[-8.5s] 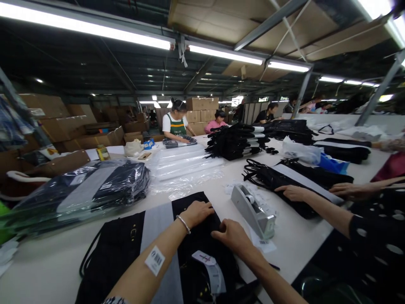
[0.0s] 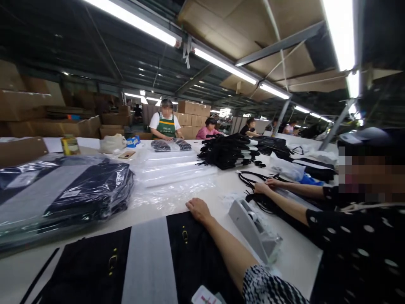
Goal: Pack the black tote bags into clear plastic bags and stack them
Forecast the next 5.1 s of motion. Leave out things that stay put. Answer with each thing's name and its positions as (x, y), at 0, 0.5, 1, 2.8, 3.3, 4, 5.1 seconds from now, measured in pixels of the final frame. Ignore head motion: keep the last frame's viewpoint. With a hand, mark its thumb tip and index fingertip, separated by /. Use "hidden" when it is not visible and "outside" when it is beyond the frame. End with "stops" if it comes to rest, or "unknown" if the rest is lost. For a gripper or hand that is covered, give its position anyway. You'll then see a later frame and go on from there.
right hand: (188, 203)/(189, 208) (190, 196)/(191, 198) (177, 198)/(180, 187) (183, 216)/(184, 210) (183, 216)/(185, 207) (183, 218)/(185, 207) (182, 217)/(184, 210)

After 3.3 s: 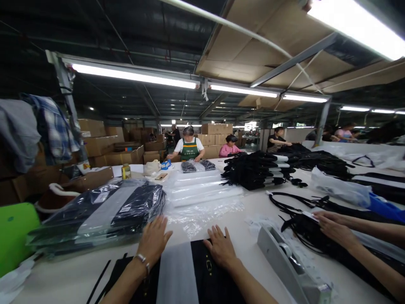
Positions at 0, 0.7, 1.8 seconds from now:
left hand: (167, 233)/(166, 220) (188, 204)/(189, 204) (191, 202)/(187, 203)

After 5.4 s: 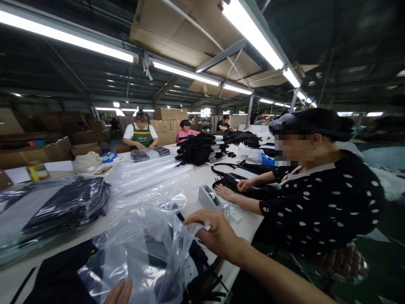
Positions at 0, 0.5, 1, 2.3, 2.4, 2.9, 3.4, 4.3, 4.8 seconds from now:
clear plastic bag: (142, 252) (135, 244) (137, 178) (114, 249) (117, 246) (127, 233) (117, 250) (121, 243) (129, 184)
right hand: (190, 228)/(182, 229) (168, 193)/(167, 194) (196, 178)/(200, 176) (161, 258)/(165, 248) (160, 265)/(165, 249) (161, 248)/(161, 241) (170, 236)/(169, 237) (200, 212)/(201, 213) unknown

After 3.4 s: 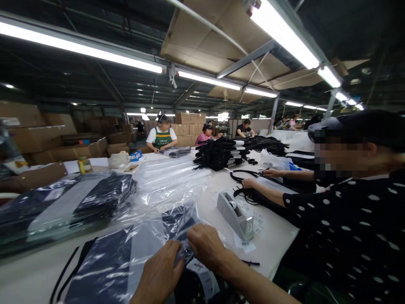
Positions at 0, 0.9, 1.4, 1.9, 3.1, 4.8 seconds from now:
clear plastic bag: (146, 245) (149, 238) (158, 183) (150, 190) (155, 192) hidden
left hand: (176, 258)/(181, 254) (46, 288)/(49, 293) (70, 180)/(77, 181) (94, 231)/(93, 238) (104, 223)/(107, 228) unknown
right hand: (192, 240)/(192, 241) (223, 220)/(223, 221) unknown

